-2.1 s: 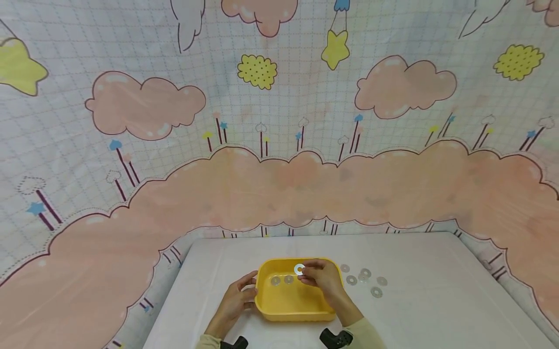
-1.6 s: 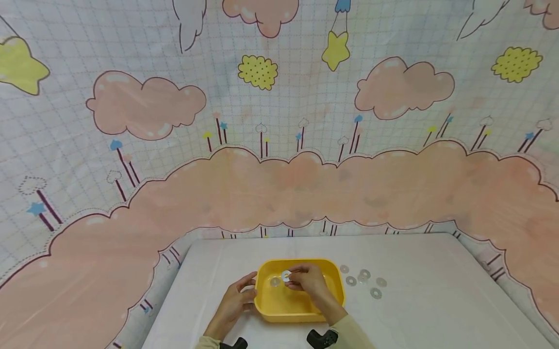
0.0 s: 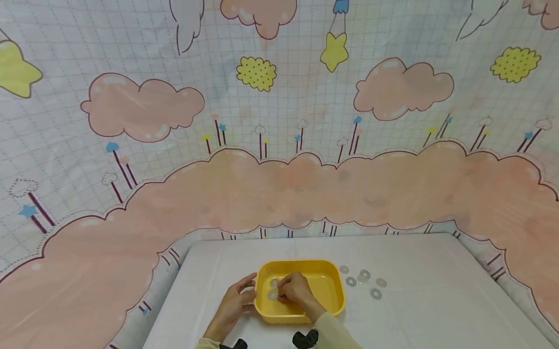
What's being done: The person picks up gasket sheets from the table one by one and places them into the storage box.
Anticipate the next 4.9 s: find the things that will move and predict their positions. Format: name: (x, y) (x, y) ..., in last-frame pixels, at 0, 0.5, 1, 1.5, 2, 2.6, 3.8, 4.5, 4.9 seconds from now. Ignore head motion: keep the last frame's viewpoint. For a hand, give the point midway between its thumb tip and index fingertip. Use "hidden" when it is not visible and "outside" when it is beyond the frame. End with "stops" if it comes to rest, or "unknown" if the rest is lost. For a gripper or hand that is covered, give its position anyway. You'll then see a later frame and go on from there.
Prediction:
right hand: (272, 290) (275, 280) (287, 271) (302, 266) (324, 264) (349, 265) (380, 276) stops

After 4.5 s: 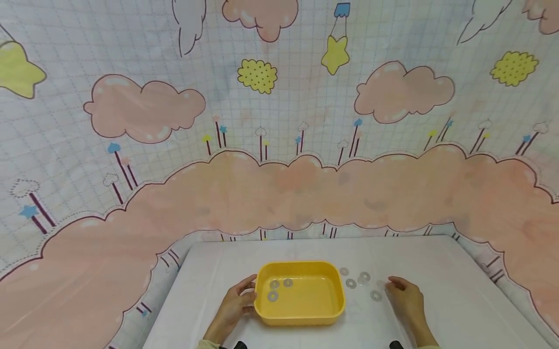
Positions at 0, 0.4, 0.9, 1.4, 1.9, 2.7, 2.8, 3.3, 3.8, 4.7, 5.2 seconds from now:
silver metal washer: (381, 284) (381, 284) (381, 284) (381, 284) (381, 284) (384, 284) (385, 284) (392, 280) (386, 274) (368, 269) (356, 266)
right hand: (383, 282) (380, 282) (378, 282) (377, 285) (376, 284) (379, 283) (380, 283) (385, 278) (383, 271) (366, 266) (354, 262)

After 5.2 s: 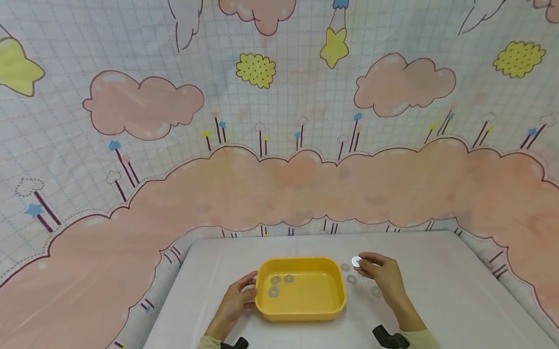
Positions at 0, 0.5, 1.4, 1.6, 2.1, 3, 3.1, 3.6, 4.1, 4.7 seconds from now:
silver metal washer: (357, 262) (346, 261) (317, 261) (311, 264) (302, 270) (292, 281) (292, 282) (291, 287) stops
right hand: (354, 258) (344, 257) (314, 259) (309, 261) (298, 267) (288, 277) (288, 278) (286, 282) (290, 279) (299, 266)

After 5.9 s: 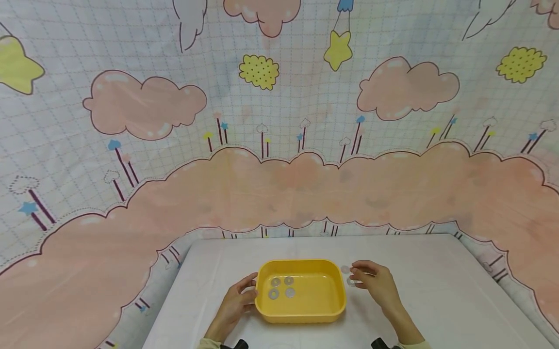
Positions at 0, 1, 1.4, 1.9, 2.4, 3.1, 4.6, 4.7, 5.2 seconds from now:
silver metal washer: (377, 294) (377, 294) (377, 294) (377, 294) (377, 294) (378, 293) (384, 287) (385, 285) (381, 277)
right hand: (346, 266) (372, 274) (375, 279) (374, 286) (372, 290) (373, 293) (381, 282) (381, 281) (378, 274)

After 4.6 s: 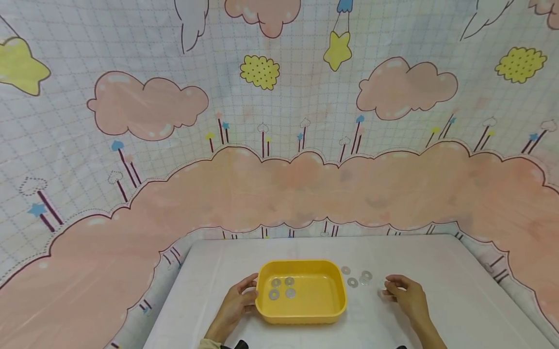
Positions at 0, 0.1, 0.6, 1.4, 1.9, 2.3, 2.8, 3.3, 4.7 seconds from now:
silver metal washer: (383, 286) (383, 284) (380, 276) (364, 264) (349, 261) (337, 262) (320, 263) (312, 269) (303, 280)
right hand: (381, 282) (381, 280) (377, 273) (362, 262) (348, 259) (336, 260) (318, 261) (309, 266) (299, 278)

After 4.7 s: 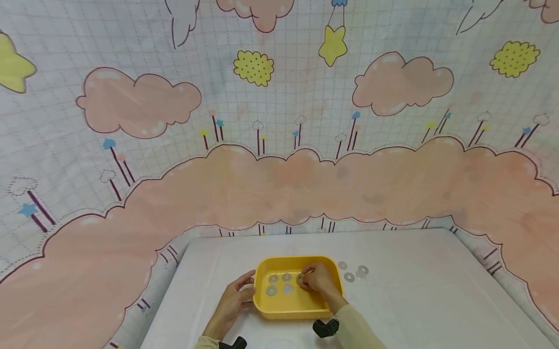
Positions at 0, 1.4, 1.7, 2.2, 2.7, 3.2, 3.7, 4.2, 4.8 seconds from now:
right hand: (296, 276) (307, 258) (317, 257) (333, 258) (349, 258) (361, 259) (366, 258) (362, 266) (356, 271)

